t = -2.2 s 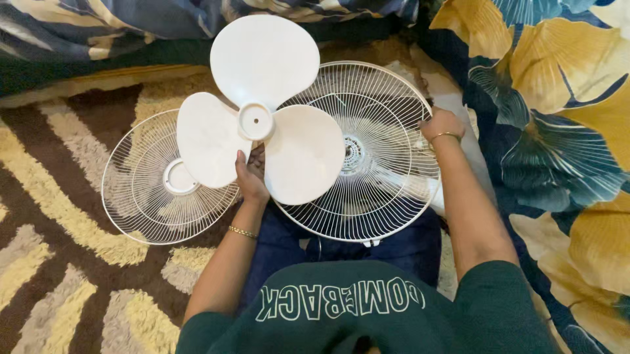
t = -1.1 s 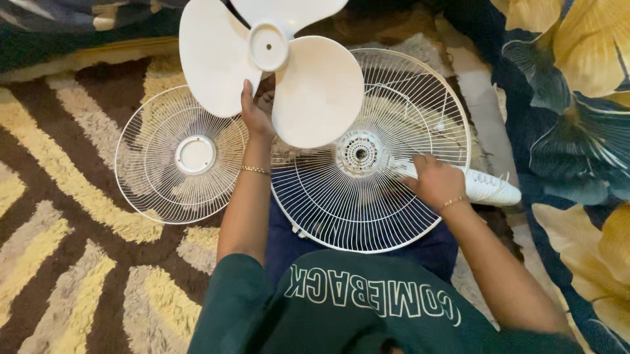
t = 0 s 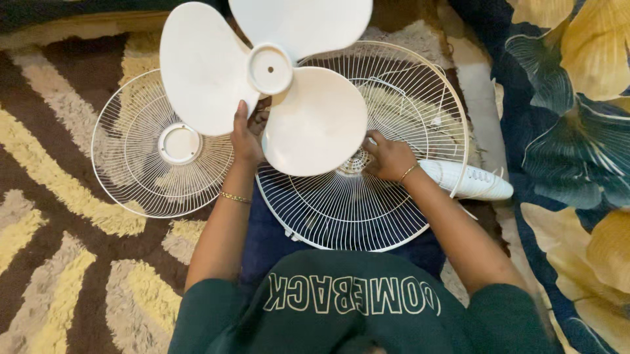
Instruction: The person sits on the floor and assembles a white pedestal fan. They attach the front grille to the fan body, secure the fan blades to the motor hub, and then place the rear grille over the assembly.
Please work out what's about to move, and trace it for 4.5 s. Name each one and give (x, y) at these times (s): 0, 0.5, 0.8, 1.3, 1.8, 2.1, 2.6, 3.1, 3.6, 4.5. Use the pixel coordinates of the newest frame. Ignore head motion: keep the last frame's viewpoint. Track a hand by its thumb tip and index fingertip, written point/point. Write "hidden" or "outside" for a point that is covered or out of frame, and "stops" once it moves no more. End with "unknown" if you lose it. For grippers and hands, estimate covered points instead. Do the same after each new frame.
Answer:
white three-blade fan propeller: (270, 70) (347, 164) (361, 159) (362, 152) (366, 147) (368, 145) (367, 148) (360, 146) stops
left hand: (241, 104)/(264, 103) (301, 159)/(303, 153) (323, 158)/(319, 147) (312, 143)/(304, 132) (301, 137)/(298, 136) (305, 133)/(301, 130) (305, 137)/(277, 117) (355, 165)/(343, 139) (340, 154)/(324, 118) (360, 171)/(353, 146)
right hand: (365, 173)/(363, 143) (476, 159)/(451, 144) (459, 167)/(456, 161) (456, 159)/(454, 158) (456, 158)/(454, 157) (457, 160)/(455, 160) (449, 167)/(478, 154) (373, 161)/(385, 132) (371, 186)/(377, 148) (391, 174)/(393, 150)

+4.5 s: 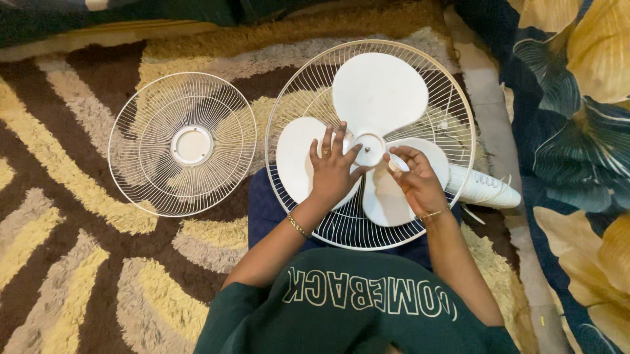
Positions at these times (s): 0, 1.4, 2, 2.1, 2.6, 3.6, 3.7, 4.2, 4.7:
small white blade cap nut: (397, 164) (371, 152) (371, 153) (371, 152) (376, 149) stops
left hand: (366, 171)/(360, 147) (355, 173)/(356, 149) (355, 180)/(357, 148) (355, 181)/(357, 148) (356, 182)/(359, 150) stops
right hand: (397, 174)/(399, 151) (377, 163)/(374, 147) (380, 166)/(367, 151) (380, 166)/(368, 150) (380, 162)/(380, 139) (377, 160)/(374, 139) (373, 156)/(381, 133) (377, 160)/(374, 139) (372, 156)/(376, 141)

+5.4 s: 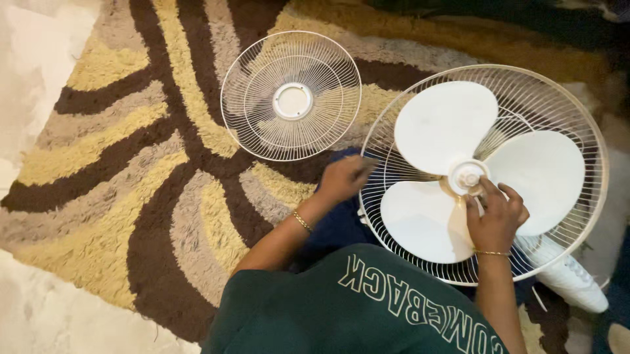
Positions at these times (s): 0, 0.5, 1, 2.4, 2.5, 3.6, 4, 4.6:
white wire front grille with center disc: (292, 100) (300, 104) (299, 97) (485, 146) (487, 154) (487, 172) (490, 181) (488, 184)
small white blade cap nut: (471, 179) (477, 187) (489, 183) hidden hidden hidden hidden hidden
left hand: (370, 172)/(375, 162) (313, 173)/(308, 163) (303, 149)/(300, 148) (332, 135)/(341, 137) (336, 148)/(350, 146) (360, 169)/(367, 181) (359, 182)/(364, 193) (363, 188)/(362, 200)
right hand: (467, 201)/(481, 182) (470, 202)/(482, 195) (481, 201)/(484, 190) (604, 247)/(592, 210) (598, 256)/(594, 221) (576, 228)/(574, 221) (533, 172)/(555, 164) (454, 87)/(472, 69)

